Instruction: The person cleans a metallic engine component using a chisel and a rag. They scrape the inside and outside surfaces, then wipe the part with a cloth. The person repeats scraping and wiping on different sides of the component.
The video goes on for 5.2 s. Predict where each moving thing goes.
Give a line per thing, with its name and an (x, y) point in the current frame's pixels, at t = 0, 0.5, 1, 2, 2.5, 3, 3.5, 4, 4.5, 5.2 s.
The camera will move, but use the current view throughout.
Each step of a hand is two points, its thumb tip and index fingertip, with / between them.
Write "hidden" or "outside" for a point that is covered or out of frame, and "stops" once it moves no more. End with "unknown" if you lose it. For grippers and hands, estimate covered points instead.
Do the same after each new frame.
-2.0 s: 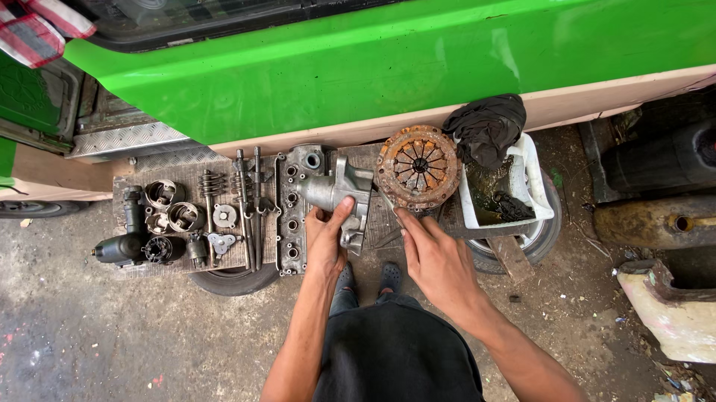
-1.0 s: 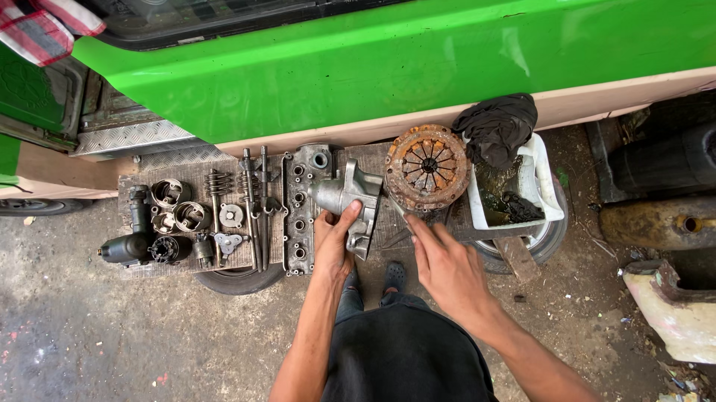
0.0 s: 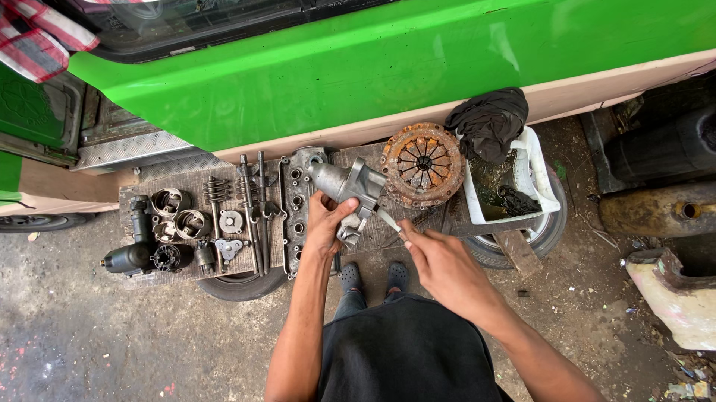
silver metal engine housing: (351, 192) (362, 187) (349, 186) (351, 189) (351, 188) (359, 192) (358, 197) (357, 207) (353, 210) (352, 210)
wooden-handled chisel: (402, 232) (416, 223) (406, 232) (409, 219) (401, 225) (411, 229) (441, 227) (431, 237) (414, 246) (403, 249)
left hand: (356, 202)/(348, 187) (364, 197)/(355, 182) (350, 195)/(345, 183) (355, 192)/(350, 186) (358, 193)/(352, 188) (368, 195)/(358, 186) (345, 204)/(352, 189) (316, 213)/(351, 185) (335, 191)/(336, 194) (338, 191)/(338, 193)
right hand: (411, 245)/(404, 224) (426, 237)/(418, 214) (417, 245)/(406, 219) (415, 235)/(409, 218) (409, 235)/(402, 217) (414, 247)/(405, 232) (449, 240)/(444, 220) (437, 252)/(435, 229) (419, 261)/(410, 241) (405, 261)/(397, 255)

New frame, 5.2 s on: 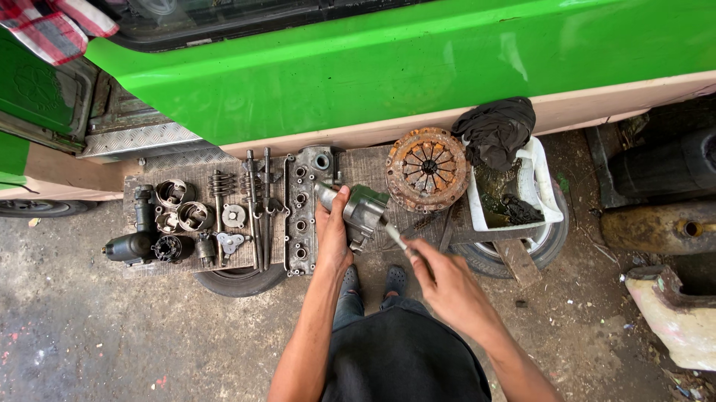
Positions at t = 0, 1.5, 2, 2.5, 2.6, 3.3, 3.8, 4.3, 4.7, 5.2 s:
silver metal engine housing: (357, 209) (354, 203) (359, 210) (344, 208) (340, 205) (342, 203) (341, 202) (334, 197) (334, 195) (328, 191)
wooden-handled chisel: (407, 250) (400, 249) (408, 242) (391, 258) (390, 260) (397, 240) (395, 248) (380, 246) (378, 254) (390, 260)
left hand: (344, 189)/(343, 192) (340, 185)/(337, 185) (342, 190)/(339, 186) (332, 190)/(329, 186) (321, 184)/(323, 180) (324, 186)/(326, 181) (321, 185)/(324, 182) (310, 178)/(326, 174) (302, 174)/(323, 170) (296, 185)/(323, 171)
right hand: (409, 262)/(401, 256) (408, 255)/(398, 246) (413, 258)/(405, 241) (398, 264)/(389, 254) (395, 269)/(383, 253) (404, 255)/(395, 243) (399, 260)/(385, 244) (391, 263)/(382, 238) (385, 268)/(374, 246) (395, 273)/(387, 251)

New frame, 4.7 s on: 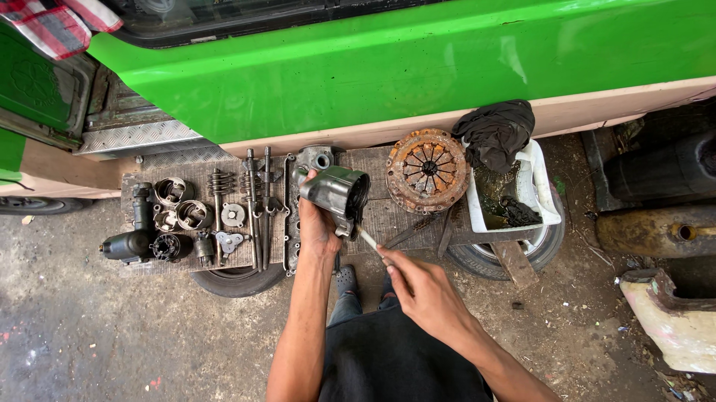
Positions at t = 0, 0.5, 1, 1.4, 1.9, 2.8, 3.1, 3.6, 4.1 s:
silver metal engine housing: (338, 195) (332, 192) (344, 206) (335, 218) (341, 201) (397, 214) (448, 190) (477, 158) (461, 163)
wooden-handled chisel: (381, 255) (393, 261) (415, 255) (401, 215) (376, 193) (376, 203) stops
black rag: (494, 134) (494, 134) (494, 134) (494, 134) (494, 134) (494, 134) (494, 134) (494, 134) (544, 107)
left hand: (307, 174)/(328, 171) (301, 185)/(327, 171) (313, 195)/(345, 184) (310, 208)/(333, 202) (322, 195)/(336, 191) (378, 202)/(398, 200) (430, 179)/(449, 178) (459, 148)/(476, 148) (440, 155)/(458, 150)
right hand: (388, 269)/(378, 246) (399, 274)/(391, 252) (418, 272)/(411, 247) (403, 225)/(403, 219) (372, 197)/(379, 190) (472, 208)/(473, 201) (523, 175)/(520, 171) (518, 152)/(515, 156) (525, 118)/(525, 114)

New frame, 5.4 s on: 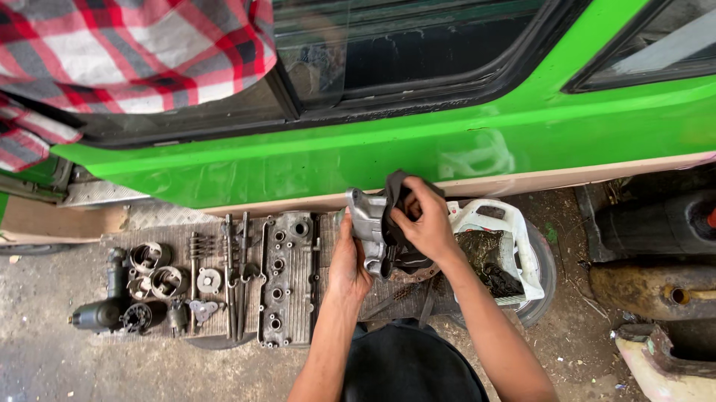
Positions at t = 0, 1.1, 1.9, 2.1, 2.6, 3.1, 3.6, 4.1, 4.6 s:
silver metal engine housing: (371, 227) (382, 212) (384, 218) (386, 215) (394, 218) (401, 224) (400, 225) (395, 224) (393, 227)
black rag: (405, 218) (413, 222) (413, 228) (413, 227) (424, 226) (427, 231) (427, 233) (421, 231) (422, 236)
left hand: (347, 214)/(366, 205) (355, 197)/(354, 190) (355, 199)/(370, 191) (354, 200)/(370, 186) (371, 197)/(373, 183) (375, 211)/(369, 194) (374, 209)/(386, 201) (367, 204)/(374, 194) (366, 213)/(384, 208)
right hand: (396, 215)/(401, 184) (414, 192)/(417, 178) (418, 200)/(423, 190) (422, 196)/(426, 186) (426, 206)/(429, 189) (410, 237)/(416, 195) (433, 213)/(438, 197) (421, 232)/(419, 214) (449, 206)/(447, 205)

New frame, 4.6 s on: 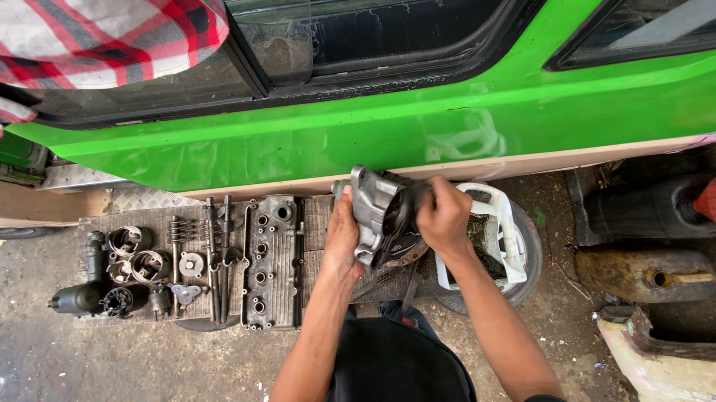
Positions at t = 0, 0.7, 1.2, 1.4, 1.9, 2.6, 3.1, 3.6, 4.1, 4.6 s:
silver metal engine housing: (373, 208) (351, 216) (323, 243) (301, 244) (284, 242) (301, 238) (316, 251) (310, 249) (293, 251) (290, 249)
wooden-handled chisel: hidden hidden hidden hidden (338, 241) (364, 244) (396, 264) (397, 268) (376, 297) (365, 291)
black rag: (405, 218) (420, 195) (391, 199) stops
left hand: (343, 193)/(364, 188) (312, 206)/(351, 196) (293, 241)/(319, 225) (267, 247)/(297, 227) (257, 234)/(288, 224) (285, 229)/(310, 220) (285, 240)/(324, 231) (263, 244)/(311, 234) (246, 238)/(291, 235) (244, 243)/(274, 214)
right hand: (430, 187)/(428, 185) (463, 172)/(461, 160) (418, 220)/(408, 214) (385, 240)/(377, 237) (335, 255)/(342, 244) (360, 258)/(367, 246) (401, 281)/(392, 269) (399, 284)/(397, 265) (377, 308)/(383, 287) (370, 301)/(370, 287)

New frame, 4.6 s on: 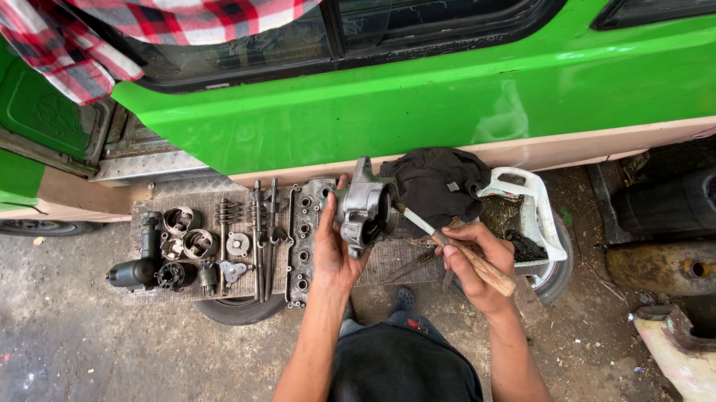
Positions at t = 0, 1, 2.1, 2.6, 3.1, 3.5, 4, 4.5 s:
silver metal engine housing: (365, 207) (356, 221) (361, 226) (357, 230) (359, 232) (361, 226) (354, 217) (361, 213)
wooden-handled chisel: (443, 240) (419, 250) (418, 261) (410, 262) (417, 259) (411, 246) (400, 258) (408, 257)
left hand: (327, 196)/(348, 176) (327, 206)/(341, 204) (334, 206)/(348, 201) (337, 212)/(349, 208) (334, 210)/(347, 204) (332, 206)/(348, 201) (331, 200)/(345, 195) (335, 193)/(347, 189)
right hand: (449, 248)/(446, 237) (422, 254)/(422, 252) (419, 263)/(424, 262) (410, 267)/(415, 275) (416, 263)/(420, 273) (412, 258)/(420, 265) (403, 266)/(404, 268) (410, 262)/(418, 268)

